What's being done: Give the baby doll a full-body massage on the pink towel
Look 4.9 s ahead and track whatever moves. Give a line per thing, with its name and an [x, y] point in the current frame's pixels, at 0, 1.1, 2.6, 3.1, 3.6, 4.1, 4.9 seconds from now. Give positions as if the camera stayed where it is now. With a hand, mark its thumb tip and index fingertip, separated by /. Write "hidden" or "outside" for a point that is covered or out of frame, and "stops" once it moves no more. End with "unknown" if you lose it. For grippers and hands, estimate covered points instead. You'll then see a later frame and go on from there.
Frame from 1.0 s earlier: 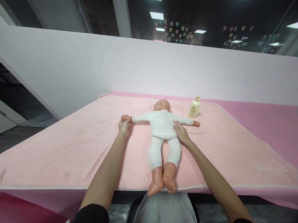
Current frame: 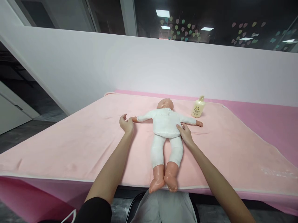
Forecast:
left hand: [131, 119]/[127, 114] [137, 119]/[139, 117] [170, 134]/[170, 127] [169, 130]/[171, 131] [162, 117]/[164, 116] [167, 122]/[168, 122] [167, 118]/[168, 114]
right hand: [177, 125]/[179, 123] [177, 125]/[179, 123] [178, 125]/[180, 121] [175, 127]/[172, 123] [174, 126]/[172, 127] [177, 120]/[174, 119] [173, 120]/[172, 120]

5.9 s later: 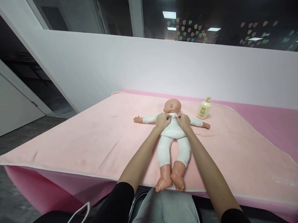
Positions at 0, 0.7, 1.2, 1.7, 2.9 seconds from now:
left hand: [170, 118]/[172, 118] [171, 116]/[171, 114] [167, 119]/[169, 116] [164, 123]/[168, 120] [164, 123]/[167, 120]
right hand: [177, 118]/[177, 118] [177, 117]/[177, 118] [176, 117]/[176, 117] [178, 122]/[178, 118] [182, 126]/[179, 123]

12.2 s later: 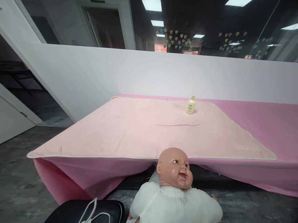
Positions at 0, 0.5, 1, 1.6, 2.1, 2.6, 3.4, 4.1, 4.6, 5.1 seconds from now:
baby doll with white cloth body: hidden hidden [178, 196] [179, 171] [181, 138] [171, 119] [169, 121] stops

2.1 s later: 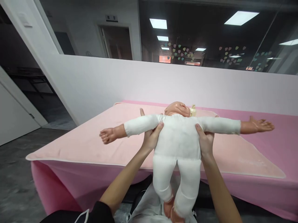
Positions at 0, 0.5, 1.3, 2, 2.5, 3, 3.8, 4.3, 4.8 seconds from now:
baby doll with white cloth body: [178, 147] [170, 126] [169, 129] stops
left hand: [163, 122]/[144, 110] [162, 111]/[151, 105] [163, 121]/[161, 121] unknown
right hand: [197, 124]/[211, 116] [186, 111]/[189, 110] [178, 121]/[178, 121] unknown

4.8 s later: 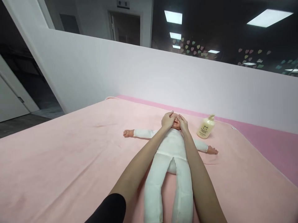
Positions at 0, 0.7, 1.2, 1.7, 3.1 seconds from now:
left hand: [174, 116]/[174, 111] [170, 115]/[172, 113] [170, 115]/[172, 113] [168, 115]/[171, 113] [170, 125]/[171, 115]

